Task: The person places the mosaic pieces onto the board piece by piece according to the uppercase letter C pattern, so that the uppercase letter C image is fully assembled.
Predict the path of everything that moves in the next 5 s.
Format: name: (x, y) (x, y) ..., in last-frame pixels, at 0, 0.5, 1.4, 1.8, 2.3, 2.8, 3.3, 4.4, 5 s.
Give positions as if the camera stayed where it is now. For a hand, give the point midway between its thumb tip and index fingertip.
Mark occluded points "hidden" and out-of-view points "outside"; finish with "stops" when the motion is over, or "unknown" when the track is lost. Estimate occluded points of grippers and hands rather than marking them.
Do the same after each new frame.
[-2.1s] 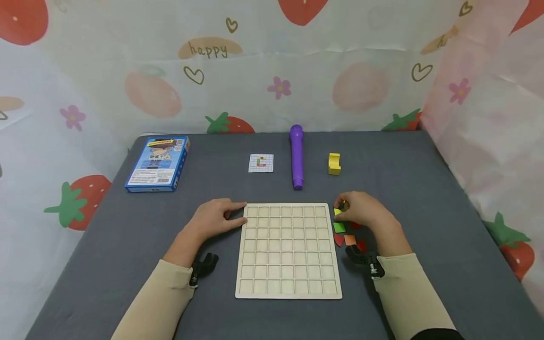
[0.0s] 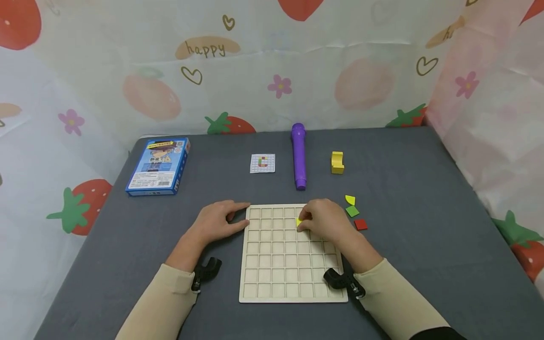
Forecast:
wooden grid board: (292, 252) (292, 252) (296, 242) stops
red square tile: (360, 224) (360, 224) (360, 224) (360, 224) (360, 224) (359, 223) (357, 207) (294, 213) (292, 214)
right hand: (293, 222) (315, 206) (321, 196) (331, 190) (351, 210) (353, 221) (350, 206) (291, 211) (290, 210)

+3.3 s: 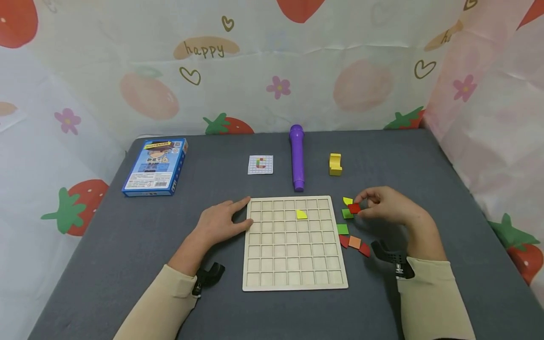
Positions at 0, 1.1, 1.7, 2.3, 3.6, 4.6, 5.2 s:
yellow quarter-circle tile: (348, 201) (348, 201) (348, 201) hidden (342, 191) (289, 203) (279, 216)
red square tile: (354, 209) (292, 215) stops
right hand: (347, 207) (289, 212) (288, 212) (319, 187) (335, 191) (287, 204) (277, 214)

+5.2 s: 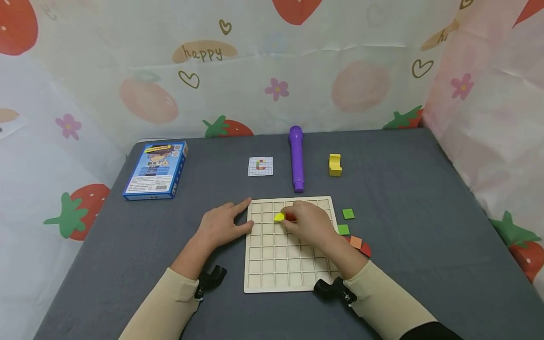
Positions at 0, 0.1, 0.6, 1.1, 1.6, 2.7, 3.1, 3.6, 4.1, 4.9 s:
green square tile: (348, 214) (348, 214) (348, 214) (348, 214) hidden (348, 215) (347, 213) (337, 198) (303, 207) (279, 229)
right hand: (278, 215) (278, 215) (277, 216) (278, 217) (296, 196) (341, 213) (340, 210) (331, 198) (300, 208) (278, 228)

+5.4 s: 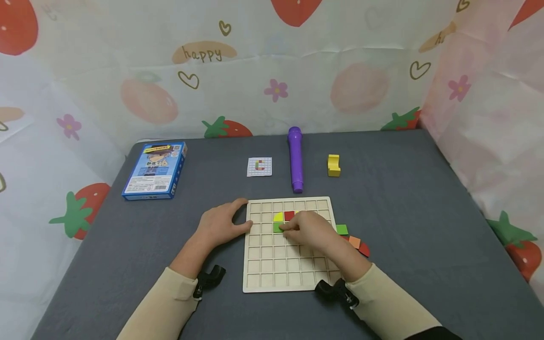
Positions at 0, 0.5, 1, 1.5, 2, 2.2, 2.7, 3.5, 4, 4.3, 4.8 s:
green square tile: (342, 230) (342, 229) (342, 228) (339, 212) (306, 214) (289, 226) (278, 242) (278, 237) stops
right hand: (278, 227) (297, 212) (334, 224) (332, 211) (304, 214) (289, 226) (279, 241) (278, 237) (322, 233) (334, 236) (338, 233)

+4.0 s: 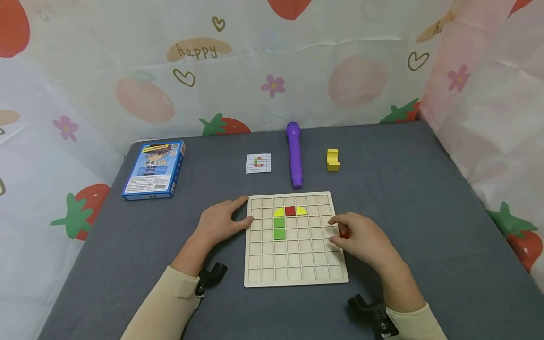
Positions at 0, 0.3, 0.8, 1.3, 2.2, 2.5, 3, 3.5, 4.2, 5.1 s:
red quarter-circle tile: (343, 231) (345, 235) (346, 232) (321, 223) (279, 246) stops
orange square tile: (355, 236) (355, 236) (355, 236) (355, 236) (355, 236) (355, 236) (355, 234) (356, 232) (311, 238) (293, 245)
right hand: (321, 228) (334, 231) (338, 228) (314, 223) (276, 248) (278, 245) (329, 229) (345, 231) (301, 235) (294, 238)

